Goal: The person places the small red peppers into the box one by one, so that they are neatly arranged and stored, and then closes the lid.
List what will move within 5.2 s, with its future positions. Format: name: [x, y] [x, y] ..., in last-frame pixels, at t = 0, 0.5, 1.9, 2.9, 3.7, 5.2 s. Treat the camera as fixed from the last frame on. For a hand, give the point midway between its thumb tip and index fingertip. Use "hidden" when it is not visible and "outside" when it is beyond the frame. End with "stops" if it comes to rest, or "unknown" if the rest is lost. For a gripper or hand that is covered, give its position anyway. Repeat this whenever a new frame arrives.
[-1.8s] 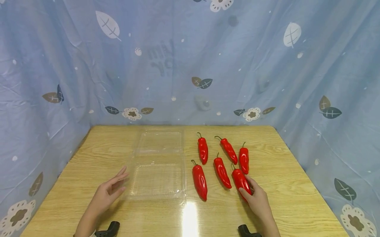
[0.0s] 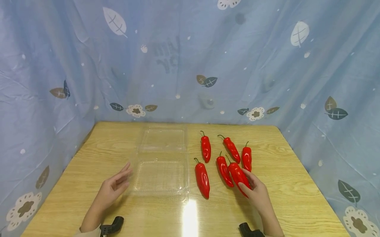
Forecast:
red chili pepper: [239, 177] [229, 168] [192, 164] [166, 171] [158, 177] [157, 186]
right hand: [241, 176] [232, 169] [193, 164] [166, 171] [157, 176] [157, 186]

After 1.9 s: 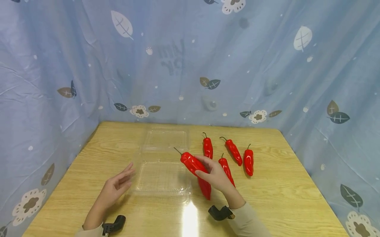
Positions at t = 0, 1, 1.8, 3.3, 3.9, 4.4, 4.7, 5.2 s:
red chili pepper: [194, 165] [169, 171] [160, 177] [160, 185] stops
right hand: [195, 165] [169, 171] [159, 176] [159, 186] [160, 187] [160, 187] [160, 185] [159, 179]

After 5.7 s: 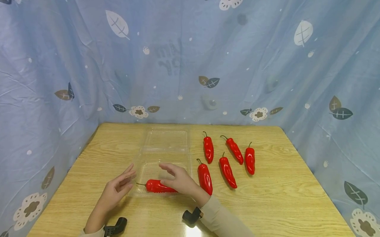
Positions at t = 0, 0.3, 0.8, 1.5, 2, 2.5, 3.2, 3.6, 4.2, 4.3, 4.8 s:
right hand: [159, 174] [160, 171] [172, 165] [208, 155] [233, 150] [251, 150] [254, 156] [252, 158] [253, 159] stops

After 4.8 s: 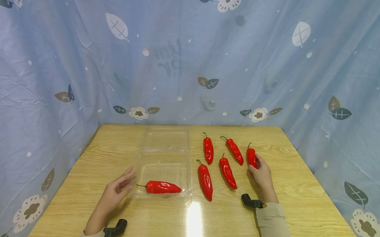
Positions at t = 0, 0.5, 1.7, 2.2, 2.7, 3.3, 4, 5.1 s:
red chili pepper: [252, 160] [254, 160] [251, 154] [246, 151] [237, 150] [222, 152] [205, 157] [182, 165]
right hand: [256, 161] [259, 162] [255, 155] [251, 153] [243, 153] [230, 155] [212, 160] [186, 165]

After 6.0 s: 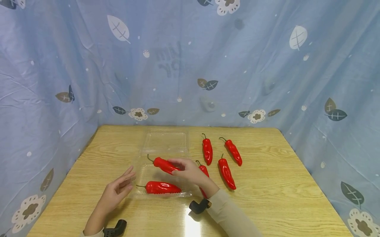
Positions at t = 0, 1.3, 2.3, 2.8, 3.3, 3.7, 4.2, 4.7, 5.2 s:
red chili pepper: [167, 167] [163, 175] stops
right hand: [170, 168] [164, 175] [163, 178] [163, 178] [164, 176] [162, 172] [163, 165] [173, 159] [193, 155]

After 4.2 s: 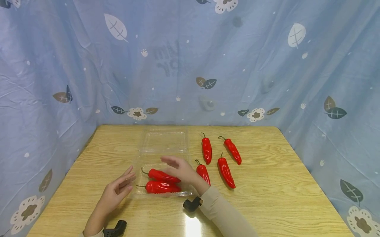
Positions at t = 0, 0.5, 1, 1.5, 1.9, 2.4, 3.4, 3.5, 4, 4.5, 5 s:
right hand: [162, 164] [172, 159] [192, 154] [217, 151] [234, 147] [240, 145] [235, 149] stops

